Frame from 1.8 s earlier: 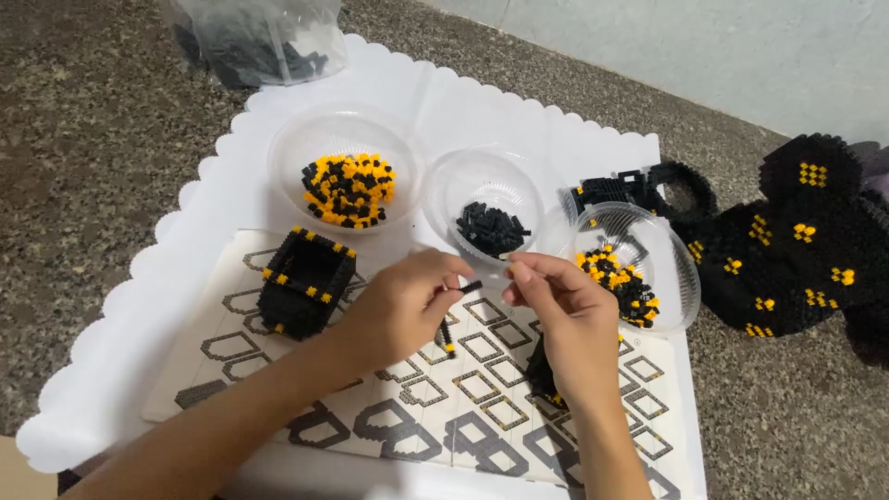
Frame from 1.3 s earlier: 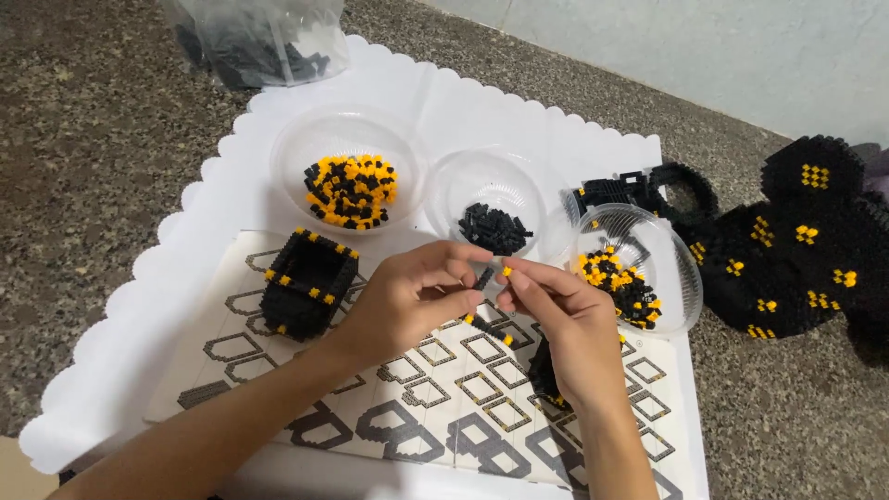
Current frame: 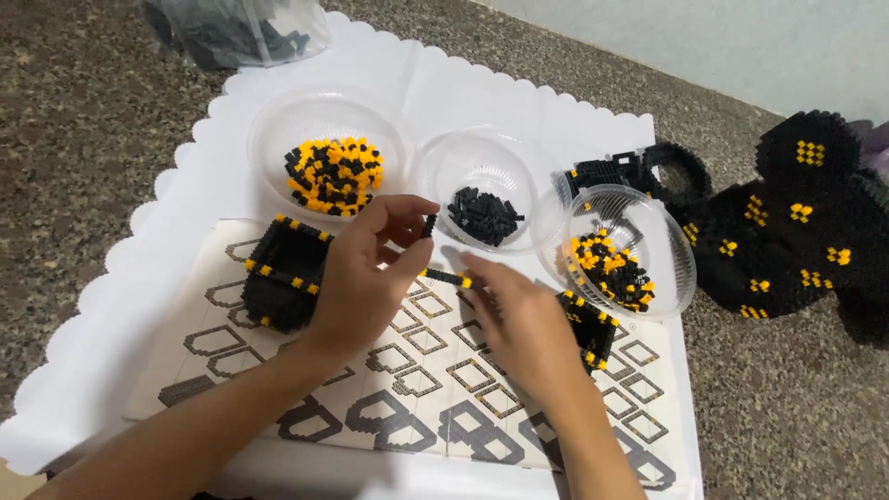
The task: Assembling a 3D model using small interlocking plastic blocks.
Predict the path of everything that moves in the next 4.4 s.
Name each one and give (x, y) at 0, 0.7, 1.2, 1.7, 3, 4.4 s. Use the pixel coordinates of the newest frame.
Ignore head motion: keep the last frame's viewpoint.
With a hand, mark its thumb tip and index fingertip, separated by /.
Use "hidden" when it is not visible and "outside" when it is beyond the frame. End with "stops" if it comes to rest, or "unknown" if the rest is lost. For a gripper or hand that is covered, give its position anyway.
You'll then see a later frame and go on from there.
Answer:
L-shaped black and yellow block strip: (428, 269) (450, 262) (446, 263) (459, 304) (457, 311) (433, 331)
tiny yellow block: hidden hidden (446, 303) (495, 255) (481, 265) (449, 290)
left hand: (427, 245)/(435, 213) (448, 254)/(442, 196) (449, 256)/(447, 209) (465, 274)/(472, 252) (466, 272)/(477, 252) (439, 283)/(440, 278)
right hand: (479, 295)/(462, 259) (461, 299)/(445, 287) (457, 305)/(448, 299) (496, 267)/(501, 248) (489, 274)/(491, 249) (474, 308)/(461, 265)

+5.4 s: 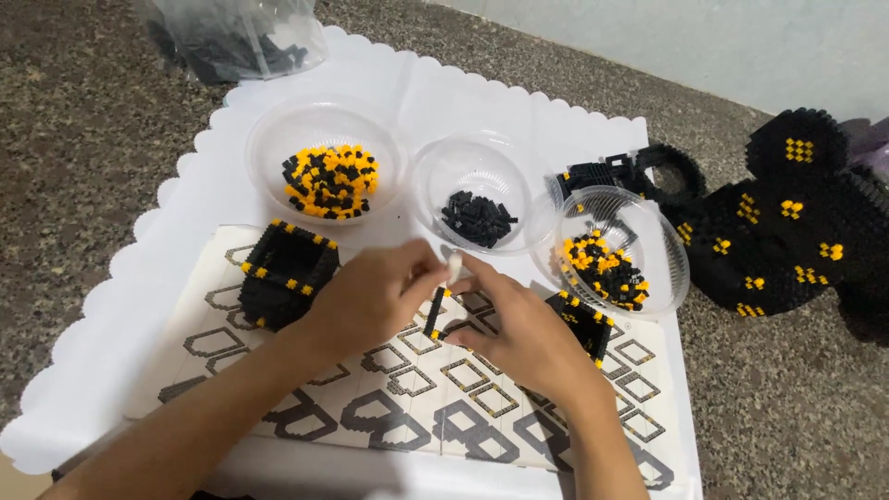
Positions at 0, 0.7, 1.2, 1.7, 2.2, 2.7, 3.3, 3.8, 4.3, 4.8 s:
L-shaped black and yellow block strip: (435, 328) (440, 332) (441, 333) (438, 335) (435, 335) (435, 333) (437, 332) (437, 335) (440, 333) (440, 310)
small white plastic hammer: (451, 268) (454, 274) (451, 279) (452, 289) (454, 283) (457, 287) (461, 284) (442, 303) (458, 298) hidden
tiny yellow block: (447, 293) (447, 294) (448, 295) (445, 295) (442, 295) (443, 296) (445, 296) (445, 295) (452, 282) (458, 269)
left hand: (435, 278)/(431, 283) (439, 275)/(437, 283) (443, 281)/(436, 292) (438, 292)/(438, 301) (441, 286)/(438, 297) (451, 283)/(441, 312) (442, 284)/(455, 292) (435, 304)/(441, 314) (447, 294)/(449, 313) (436, 271)/(447, 275)
right hand: (455, 346)/(458, 254) (486, 346)/(463, 309) (489, 345)/(468, 316) (485, 345)/(482, 337) (483, 344)/(480, 335) (484, 345)/(481, 337) (482, 344)/(481, 337) (483, 345)/(480, 338) (482, 346)/(478, 336) (486, 332)/(490, 325)

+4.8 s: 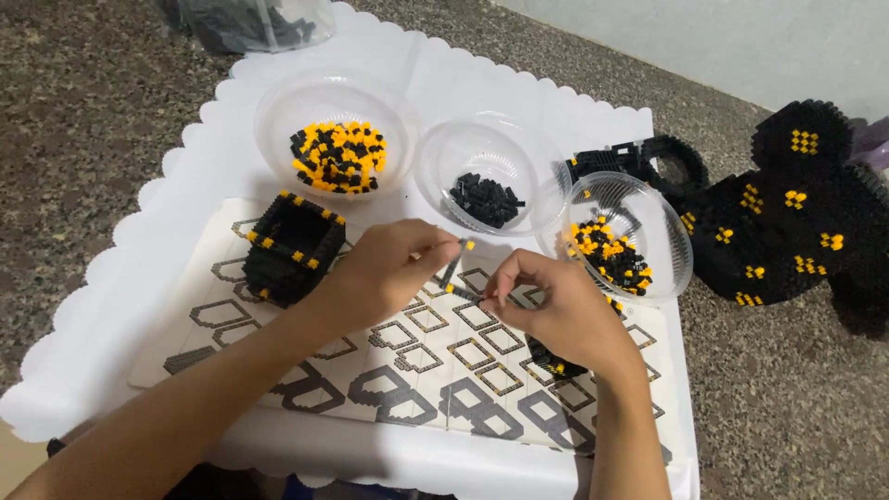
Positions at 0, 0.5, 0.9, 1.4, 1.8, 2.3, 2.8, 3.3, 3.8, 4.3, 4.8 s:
L-shaped black and yellow block strip: (450, 285) (448, 268) (448, 268) (449, 266) (451, 268) (452, 270) (452, 269) stops
tiny yellow block: (469, 244) (462, 225) (464, 224) (463, 223) (465, 227) (467, 226) (466, 226) (468, 223) (463, 216) stops
left hand: (447, 245)/(456, 252) (452, 252)/(447, 258) (449, 247)/(443, 253) (455, 242)/(414, 254) (452, 249)/(447, 249) (456, 253)/(454, 247) (453, 248)/(452, 242) (455, 248)/(451, 250) (452, 242)/(452, 238) (460, 245)/(459, 231) (459, 242)/(463, 235)
right hand: (496, 308)/(500, 300) (503, 286)/(508, 280) (499, 282)/(499, 272) (632, 217)/(646, 214) (610, 261)/(614, 239) (609, 267)/(607, 240) (632, 251)/(629, 220) (599, 243)/(591, 223) (598, 236)/(591, 222) (597, 261)/(597, 229) (615, 245)/(612, 218)

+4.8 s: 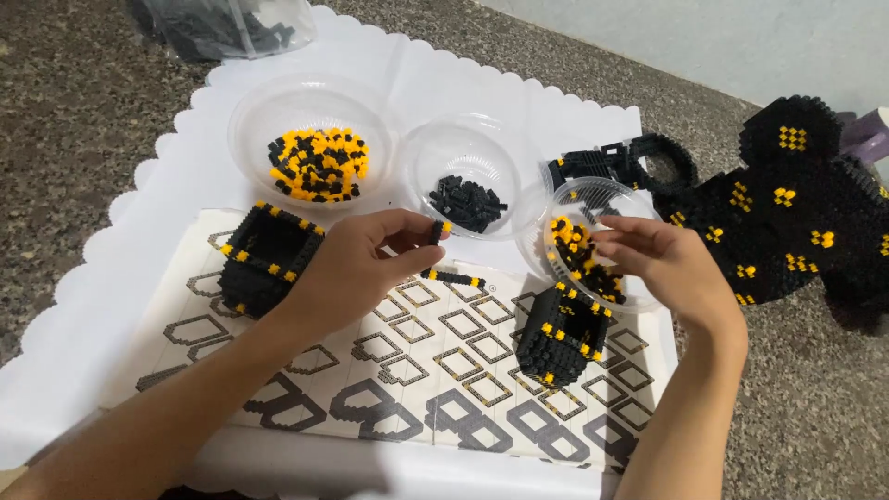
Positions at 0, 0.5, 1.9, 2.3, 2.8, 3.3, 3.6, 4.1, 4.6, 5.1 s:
L-shaped black and yellow block strip: (433, 274) (435, 274) (434, 274) (452, 291) (452, 272) (453, 257) (455, 238) (427, 271) (439, 292) (441, 297)
tiny yellow block: (446, 226) (448, 227) (448, 229) (462, 250) (454, 230) (448, 219) (477, 204) hidden hidden hidden
small black block piece: hidden hidden hidden hidden hidden hidden (377, 185) (439, 232) (444, 252) (450, 251)
left hand: (440, 254)/(445, 245) (440, 256)/(445, 238) (443, 257)/(447, 245) (458, 281)/(461, 268) (296, 103)/(305, 91) (246, 163)/(262, 149) (390, 205)/(397, 174) (448, 237)/(455, 229) (461, 262)/(470, 247) (464, 258)/(473, 242)
right hand: (602, 251)/(599, 223) (576, 262)/(582, 241) (593, 262)/(586, 229) (558, 243)/(555, 213) (477, 270)/(450, 268) (472, 256)/(446, 245) (466, 254)/(444, 256) (435, 288)/(426, 260) (455, 262)/(440, 271) (470, 254)/(445, 268)

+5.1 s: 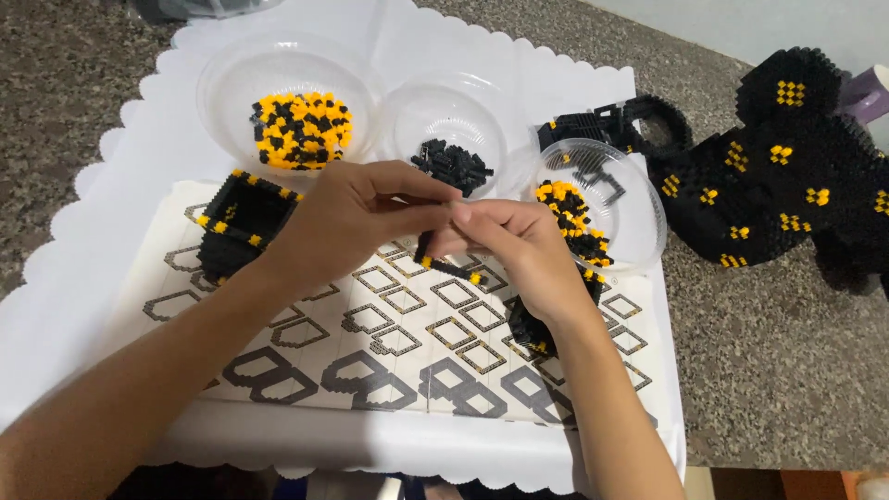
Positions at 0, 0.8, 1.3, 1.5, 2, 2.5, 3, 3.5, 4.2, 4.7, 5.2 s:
L-shaped black and yellow block strip: (428, 260) (405, 253) (406, 247) (402, 247) (401, 245) (402, 248) (402, 246) (402, 248) (403, 250) stops
small black block piece: (436, 211) (445, 210) (455, 201) (451, 205) (451, 201) (449, 209) stops
left hand: (451, 217)/(460, 200) (436, 199)/(453, 188) (435, 195)/(444, 191) (433, 195)/(442, 186) (434, 193)/(439, 184) (433, 191)/(441, 186) (433, 188)/(440, 189) (434, 190)/(440, 189) stops
right hand: (457, 213)/(431, 230) (450, 220)/(449, 212) (456, 212)/(464, 196) (460, 212)/(469, 197) (457, 210)/(469, 198) stops

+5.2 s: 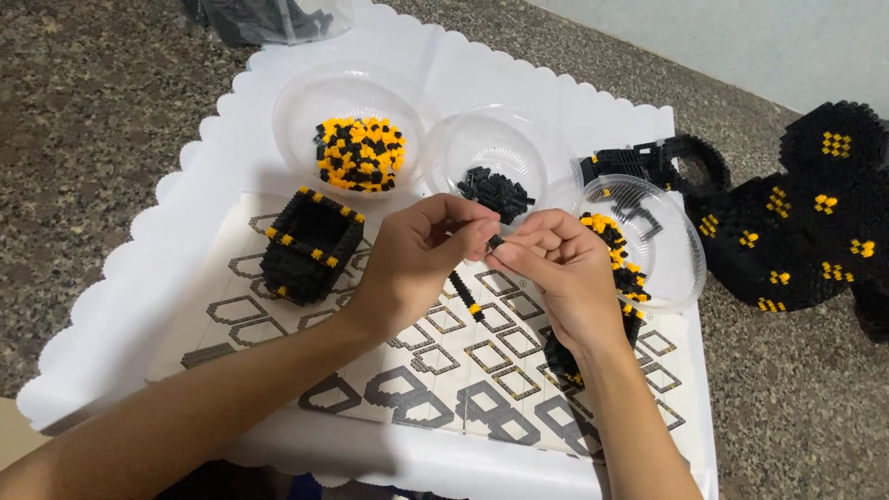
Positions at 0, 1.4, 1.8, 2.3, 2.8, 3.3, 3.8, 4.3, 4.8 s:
L-shaped black and yellow block strip: (454, 279) (455, 284) (459, 290) (455, 280) (461, 282) (462, 322) stops
small white plastic hammer: hidden hidden hidden hidden hidden hidden (465, 247) (492, 251) (480, 282)
left hand: (492, 226)/(494, 223) (491, 228)/(496, 227) (483, 230)/(493, 227) (495, 227)/(501, 223) (495, 234)/(499, 227) (483, 282)/(482, 267) (421, 262)/(421, 259) (448, 245)/(451, 265) (441, 290)/(442, 297)
right hand: (503, 250)/(518, 235) (499, 250)/(516, 235) (496, 253)/(514, 236) (496, 254)/(515, 232) (508, 252)/(524, 226) (498, 291)/(489, 273) (502, 291)/(496, 279) (501, 288)/(504, 278) (506, 290)/(500, 254)

